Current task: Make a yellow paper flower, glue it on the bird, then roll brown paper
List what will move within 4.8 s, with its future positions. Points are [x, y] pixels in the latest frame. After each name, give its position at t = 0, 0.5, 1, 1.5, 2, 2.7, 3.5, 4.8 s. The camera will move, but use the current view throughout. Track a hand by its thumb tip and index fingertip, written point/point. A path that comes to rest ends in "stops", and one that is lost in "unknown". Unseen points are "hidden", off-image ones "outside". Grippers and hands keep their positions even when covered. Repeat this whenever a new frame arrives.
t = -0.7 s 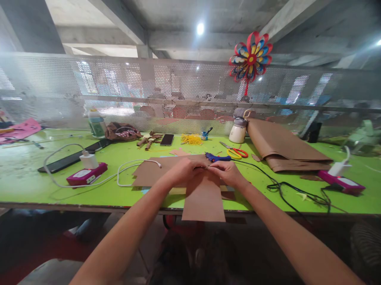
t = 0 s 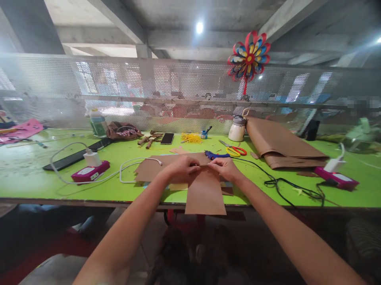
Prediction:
brown paper strip: [205, 190] [206, 189] [208, 204] [191, 190] [202, 196] [201, 197] [202, 193] [204, 197]
left hand: [199, 168]/[197, 173] [196, 165]/[192, 170] [198, 170]/[197, 173] [197, 164]/[199, 164] [196, 169]/[192, 174] [194, 175]/[196, 174] [192, 174]/[194, 174] [192, 176]/[195, 178]
right hand: [210, 165]/[209, 168] [213, 161]/[209, 163] [210, 175]/[198, 165] [205, 171]/[200, 172] [204, 175]/[202, 175] [204, 175]/[201, 175] [207, 175]/[206, 176] [212, 177]/[211, 178]

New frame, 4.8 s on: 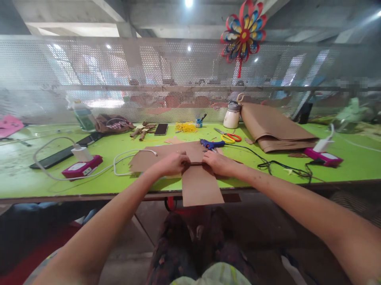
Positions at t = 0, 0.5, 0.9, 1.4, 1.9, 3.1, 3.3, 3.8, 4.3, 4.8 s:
brown paper strip: [200, 184] [198, 181] [200, 183] [198, 183] [200, 182] [192, 175] [190, 176] [189, 175] stops
left hand: [187, 165]/[190, 167] [197, 154]/[196, 162] [197, 159]/[196, 166] [196, 160]/[195, 165] [198, 161]/[196, 164] [193, 156]/[182, 162] [190, 155]/[180, 160] [184, 155]/[178, 160] stops
right hand: [207, 164]/[206, 166] [205, 158]/[202, 159] [203, 160]/[202, 161] [200, 156]/[203, 160] [199, 158]/[203, 164] [197, 155]/[201, 160] [197, 154]/[201, 160] stops

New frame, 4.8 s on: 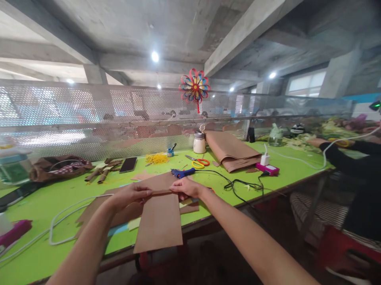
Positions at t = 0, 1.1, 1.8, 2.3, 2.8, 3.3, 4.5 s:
brown paper strip: [160, 219] [164, 215] [169, 223] [168, 216] [168, 216] [169, 220] [164, 219]
left hand: [155, 194]/[150, 201] [159, 194]/[164, 194] [162, 203]/[162, 204] [165, 202]/[163, 202] [158, 204]/[160, 202] [153, 205]/[160, 204] [159, 195]/[157, 202]
right hand: [171, 189]/[175, 193] [167, 195]/[164, 194] [169, 201]/[169, 200] [169, 200]/[173, 199] [177, 198]/[175, 200] [181, 199]/[179, 200] [177, 197]/[175, 198]

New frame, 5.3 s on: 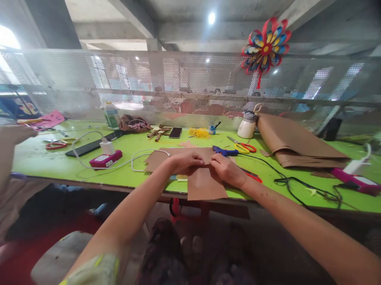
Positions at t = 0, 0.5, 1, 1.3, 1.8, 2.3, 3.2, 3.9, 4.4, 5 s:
brown paper strip: [204, 182] [208, 180] [214, 184] [214, 182] [214, 180] [215, 180] [206, 160] [207, 186] stops
left hand: [206, 165]/[198, 169] [207, 161]/[204, 166] [208, 165]/[210, 167] [208, 164]/[207, 168] [207, 164]/[203, 169] [206, 163]/[203, 167] [204, 161]/[207, 165] [203, 168]/[203, 168] stops
right hand: [214, 166]/[211, 169] [209, 158]/[209, 162] [212, 160]/[214, 163] [216, 156]/[218, 160] [215, 155]/[218, 161] [216, 157]/[217, 159] [214, 155]/[211, 153] [206, 169]/[205, 168] [211, 169]/[210, 170] [218, 169]/[214, 171]

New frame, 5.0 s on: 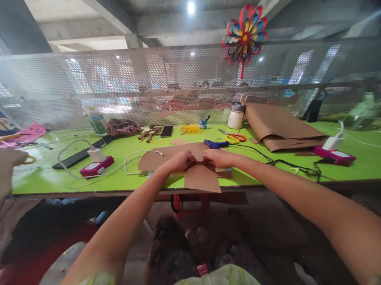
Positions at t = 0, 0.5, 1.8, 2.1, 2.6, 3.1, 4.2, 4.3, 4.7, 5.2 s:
brown paper strip: [201, 177] [202, 177] [200, 177] [199, 178] [200, 178] [197, 180] [199, 178] [199, 179] [200, 171] [199, 165]
left hand: [192, 162]/[196, 163] [192, 164]/[197, 163] [189, 167]/[190, 167] [189, 168]/[190, 168] [200, 156]/[195, 163] [198, 162]/[199, 163] [197, 160]/[192, 165] [195, 160]/[190, 166] [191, 156]/[185, 162] [186, 149]/[180, 157]
right hand: [210, 162]/[206, 164] [214, 164]/[210, 165] [206, 165]/[207, 166] [204, 168]/[205, 167] [206, 161]/[203, 159] [204, 161]/[200, 160] [201, 158]/[206, 163] [201, 158]/[207, 163] [204, 152]/[209, 157] [210, 146]/[206, 147]

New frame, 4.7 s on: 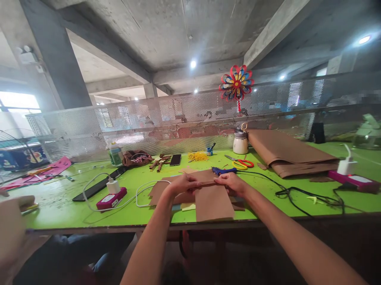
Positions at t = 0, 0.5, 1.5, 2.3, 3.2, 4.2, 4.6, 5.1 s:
brown paper strip: [213, 201] [211, 194] [201, 205] [206, 208] [210, 208] stops
left hand: [203, 185]/[197, 191] [198, 179]/[192, 187] [196, 171]/[199, 175] [204, 192]/[204, 194] [206, 193]/[206, 193] [198, 194]/[201, 197] [196, 196]/[201, 199] [210, 187]/[207, 194]
right hand: [215, 180]/[220, 185] [219, 174]/[216, 175] [210, 188]/[209, 188] [210, 193]/[208, 193] [209, 193]/[211, 193] [222, 196]/[219, 194] [219, 196]/[218, 196] [216, 188]/[212, 188]

